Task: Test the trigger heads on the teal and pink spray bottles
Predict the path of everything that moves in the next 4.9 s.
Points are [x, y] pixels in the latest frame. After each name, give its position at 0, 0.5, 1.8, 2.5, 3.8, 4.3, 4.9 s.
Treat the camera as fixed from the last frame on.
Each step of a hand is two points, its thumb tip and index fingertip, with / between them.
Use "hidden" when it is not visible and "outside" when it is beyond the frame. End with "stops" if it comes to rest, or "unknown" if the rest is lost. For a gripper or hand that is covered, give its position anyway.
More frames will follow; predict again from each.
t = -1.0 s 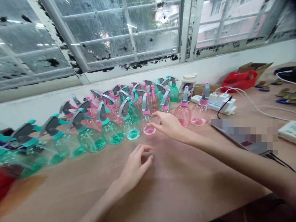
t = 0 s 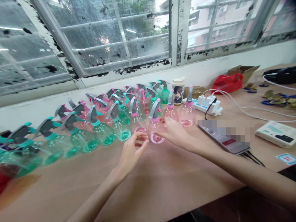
pink spray bottle with grey trigger head: [156, 126] [135, 160] [114, 170] [121, 153] [127, 147] stops
left hand: [147, 141]/[147, 137] [137, 146]/[135, 136] [114, 162]/[116, 158] [121, 146]/[122, 143] [128, 139]/[127, 138] [129, 140]/[131, 134] [129, 139]/[127, 139]
right hand: [154, 133]/[159, 122] [131, 180]/[136, 153] [155, 152]/[151, 144] [154, 158]/[152, 143] [155, 157]/[151, 144] [156, 151]/[150, 144] [155, 156]/[150, 144]

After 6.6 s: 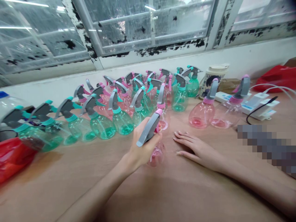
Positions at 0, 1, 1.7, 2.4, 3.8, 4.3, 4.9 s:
pink spray bottle with grey trigger head: [154, 142] [154, 141] [154, 141] [154, 141] [182, 110] stops
left hand: [160, 132]/[158, 132] [158, 133]/[160, 126] [159, 133]/[156, 133] [159, 131]/[157, 124] [173, 165]/[174, 149] [182, 163]/[181, 148] [182, 156]/[183, 149]

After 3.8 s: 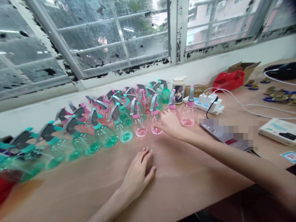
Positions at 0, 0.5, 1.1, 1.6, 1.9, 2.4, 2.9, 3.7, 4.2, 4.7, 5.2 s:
pink spray bottle with grey trigger head: [173, 110] [173, 110] [172, 116] [159, 144] [133, 167] [119, 168] [121, 165] [131, 150] stops
left hand: [153, 167]/[153, 153] [161, 164]/[160, 151] [159, 158]/[161, 151] [164, 144]/[154, 125] [138, 154]/[136, 139] [121, 157]/[124, 143] [125, 152]/[126, 153] [135, 140]/[136, 133] [134, 142]/[134, 138] [133, 143]/[129, 144] [133, 142]/[131, 143]
right hand: [152, 125]/[157, 113] [170, 117]/[172, 113] [169, 118]/[174, 112] [153, 163]/[160, 145] [128, 203]/[133, 162] [152, 160]/[148, 151] [152, 161]/[148, 150] [152, 161]/[148, 149] [153, 161]/[149, 149] [154, 160]/[153, 146] [155, 159]/[152, 147]

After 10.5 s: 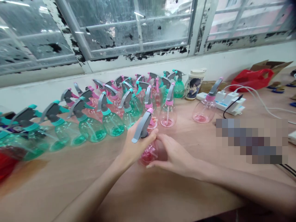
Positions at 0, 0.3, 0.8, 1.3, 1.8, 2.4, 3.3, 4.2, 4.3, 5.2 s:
pink spray bottle with grey trigger head: [148, 141] [160, 140] [194, 122] [188, 109] stops
pink spray bottle with grey trigger head: [206, 106] [206, 106] [206, 106] [206, 106] [206, 106] [204, 104] [159, 151] [127, 155] [130, 154] [142, 143]
left hand: [156, 130]/[154, 126] [171, 130]/[167, 122] [169, 161]/[169, 140] [165, 160]/[168, 143] [167, 164]/[172, 147] [172, 163]/[177, 146] [169, 151]/[160, 128] [127, 144]/[130, 139] [129, 143]/[131, 141] [144, 134]/[148, 128]
right hand: [149, 167]/[150, 138] [153, 161]/[154, 132] [192, 132]/[193, 118] [187, 116]/[191, 105] [186, 112]/[189, 100] [202, 100]/[206, 97] [150, 174]/[156, 153] [162, 158]/[156, 141] stops

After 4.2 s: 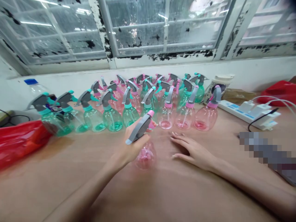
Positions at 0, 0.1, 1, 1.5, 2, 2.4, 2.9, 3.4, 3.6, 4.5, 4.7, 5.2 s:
pink spray bottle with grey trigger head: [145, 146] [148, 145] [160, 135] stops
left hand: [147, 135]/[151, 131] [150, 135]/[152, 133] [164, 129]/[168, 125] [164, 129]/[164, 126] [164, 130]/[163, 126] [163, 129]/[164, 127] [164, 130]/[164, 127] [165, 129]/[163, 129] [164, 129]/[164, 128] [164, 129]/[162, 129] [166, 129]/[168, 124] [165, 129]/[165, 126]

